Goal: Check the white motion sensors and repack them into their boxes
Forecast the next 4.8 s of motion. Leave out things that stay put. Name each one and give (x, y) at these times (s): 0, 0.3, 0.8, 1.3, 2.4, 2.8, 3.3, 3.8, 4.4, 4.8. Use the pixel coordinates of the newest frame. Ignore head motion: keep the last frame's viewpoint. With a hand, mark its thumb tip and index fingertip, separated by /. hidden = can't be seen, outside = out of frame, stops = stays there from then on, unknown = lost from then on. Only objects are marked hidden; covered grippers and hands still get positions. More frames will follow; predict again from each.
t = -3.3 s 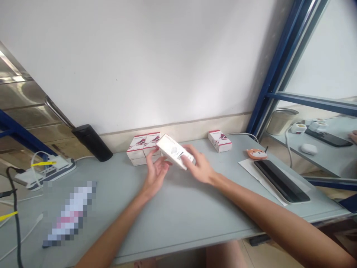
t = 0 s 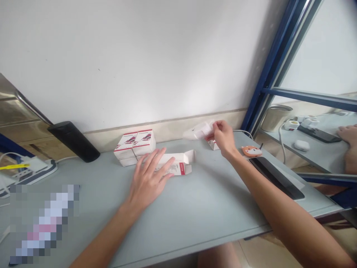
white motion sensor: (200, 132) (171, 158) (174, 168) (168, 173) (165, 175) (167, 181) (167, 185) (163, 186) (152, 177) (152, 177)
clear plastic bag: (201, 131) (173, 154) (179, 153) (188, 143) (181, 147) (181, 147) (181, 147) (181, 147) (181, 148) (177, 148)
left hand: (168, 172)/(173, 160) (170, 170)/(159, 150) (171, 173)/(178, 164) (162, 169)/(167, 160) (160, 171)/(168, 159) (164, 177)/(169, 155) (166, 175)/(174, 164) (163, 174)/(175, 167) (146, 158)/(161, 156) (146, 158)/(162, 156)
right hand: (211, 123)/(211, 127) (184, 137)/(186, 142) (191, 131)/(193, 138) (200, 131)/(202, 136) (193, 145)/(193, 147) (194, 145)/(194, 147) (194, 144)/(194, 146) (194, 144)/(195, 146) (194, 137)/(193, 136) (187, 144)/(184, 146)

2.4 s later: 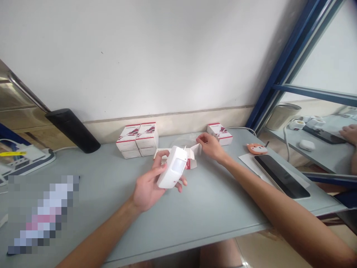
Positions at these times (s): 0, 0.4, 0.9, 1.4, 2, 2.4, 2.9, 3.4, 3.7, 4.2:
white motion sensor: (173, 167) (174, 174) (175, 177) (171, 179) (159, 169) (159, 170) (166, 171) (156, 160) (156, 157) (164, 167)
clear plastic bag: (185, 141) (186, 141) (186, 141) (185, 141) (187, 142) (184, 141) (185, 141) (188, 135) (192, 127) (192, 145)
left hand: (167, 163)/(175, 152) (172, 169)/(176, 147) (174, 168)/(182, 157) (171, 166)/(183, 160) (153, 149)/(168, 148) (152, 150)/(169, 148) (163, 154)/(176, 148) (149, 147)/(166, 143) (152, 151)/(160, 141) (162, 168)/(174, 157)
right hand: (198, 139)/(198, 142) (199, 139)/(199, 141) (200, 139)/(199, 141) (200, 138)/(200, 141) (201, 131)/(199, 130) (195, 137)/(191, 139) (196, 137)/(192, 136) (201, 132)/(199, 133) (209, 120)/(207, 123) (202, 128)/(199, 134)

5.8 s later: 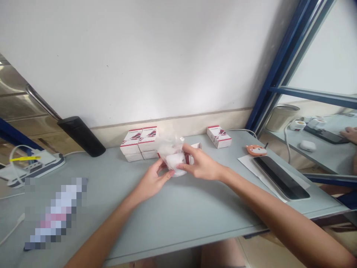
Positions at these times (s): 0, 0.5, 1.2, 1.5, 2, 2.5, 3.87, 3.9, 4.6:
white motion sensor: (175, 162) (173, 164) (174, 165) (174, 165) (174, 165) (174, 166) (172, 154) (172, 154) (177, 162)
clear plastic bag: (170, 147) (172, 151) (174, 161) (174, 162) (174, 163) (174, 165) (172, 154) (172, 154) (177, 162)
left hand: (176, 171)/(175, 158) (175, 171)/(173, 161) (178, 179)/(176, 160) (175, 172)/(173, 159) (177, 174)/(174, 157) (178, 172)/(173, 158) (167, 164)/(162, 150) (167, 164)/(162, 151) (166, 160)/(167, 155)
right hand: (178, 167)/(175, 156) (179, 174)/(181, 168) (181, 181)/(184, 173) (180, 180)/(185, 176) (179, 186)/(183, 177) (179, 182)/(182, 176) (184, 143)/(187, 150) (184, 143)/(187, 149) (187, 145)/(190, 154)

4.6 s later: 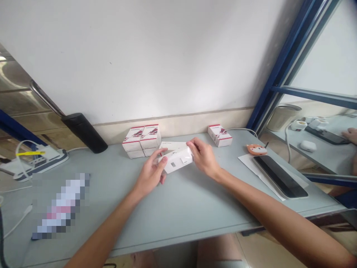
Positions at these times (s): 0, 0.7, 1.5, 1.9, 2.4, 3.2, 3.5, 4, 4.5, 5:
red and white detector box: (173, 146) (173, 146) (173, 146) (173, 146) (173, 146) (178, 148) (179, 152) (177, 149) (178, 146) (179, 154)
white motion sensor: (178, 159) (179, 160) (167, 154) (173, 152) (166, 161) (198, 130) (195, 128) (196, 128) (196, 128) (179, 142)
clear plastic bag: (178, 159) (176, 161) (166, 154) (172, 153) (166, 161) (198, 128) (195, 126) (196, 127) (196, 126) (179, 140)
left hand: (167, 157)/(169, 152) (165, 169)/(176, 149) (159, 160)/(162, 143) (164, 159)/(162, 155) (154, 148)/(161, 157) (180, 148)/(177, 140) (180, 151)/(175, 139) (181, 152)/(176, 138) (180, 153)/(179, 137) (176, 149)/(165, 131)
right hand: (189, 142)/(191, 151) (187, 143)/(196, 155) (183, 149)/(187, 157) (187, 141)/(190, 147) (178, 161)/(176, 152) (198, 142)/(201, 116) (192, 140)/(203, 113) (191, 140)/(205, 115) (189, 139)/(203, 118) (186, 144)/(187, 138)

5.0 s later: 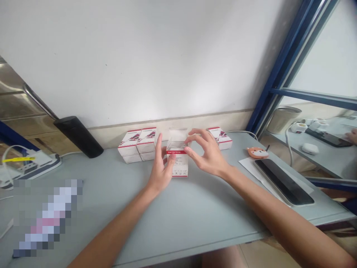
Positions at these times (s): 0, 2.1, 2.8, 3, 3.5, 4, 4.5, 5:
red and white detector box: (177, 159) (124, 134) stops
red and white detector box: (221, 138) (221, 138) (191, 141) (178, 150) (182, 153) (191, 166) (178, 162) (175, 152)
white mounting bracket plate: hidden hidden hidden hidden hidden hidden (186, 162) (187, 147)
left hand: (174, 154)/(162, 135) (112, 141)/(127, 137) (169, 152)/(163, 143) (178, 155)/(167, 143) (178, 168)/(172, 145) (182, 175)/(198, 173) (180, 168)/(183, 166) (176, 161)/(179, 156)
right hand: (185, 149)/(185, 142) (124, 144)/(116, 137) (198, 138)/(195, 139) (188, 143)/(177, 146) (198, 139)/(190, 149) (189, 144)/(192, 151) (196, 149)/(192, 140) (190, 148)/(190, 146)

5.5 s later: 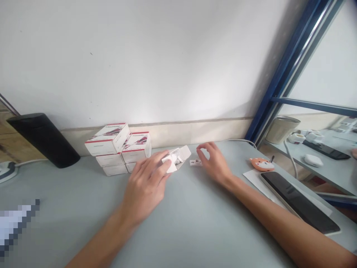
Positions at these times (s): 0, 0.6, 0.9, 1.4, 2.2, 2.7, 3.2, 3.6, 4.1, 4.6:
red and white detector box: (172, 162) (172, 164) (175, 164) (173, 169) (180, 151) (182, 147) (173, 148) stops
white motion sensor: hidden hidden hidden hidden (212, 140) (215, 141) (180, 167) (184, 170) (173, 173) (173, 177)
clear plastic bag: hidden hidden hidden hidden (213, 139) (215, 140) (183, 165) (197, 157) (215, 151) (214, 153)
small white swivel mount: hidden (186, 157) (203, 158) stops
left hand: (166, 171)/(174, 165) (165, 172)/(174, 168) (165, 172)/(176, 170) (168, 180)/(184, 176) (171, 160)/(194, 150) (178, 145)/(190, 138) (168, 164)/(184, 169) (172, 167)/(183, 167) (164, 166)/(178, 166) (164, 164)/(178, 168)
right hand: (200, 152)/(197, 151) (195, 158)/(187, 160) (207, 156)/(204, 159) (183, 163)/(179, 168) (224, 130)/(222, 133) (222, 134)/(224, 138) (194, 147)/(190, 155) (215, 130)/(217, 136) (226, 138)/(224, 147) (228, 133)/(232, 125)

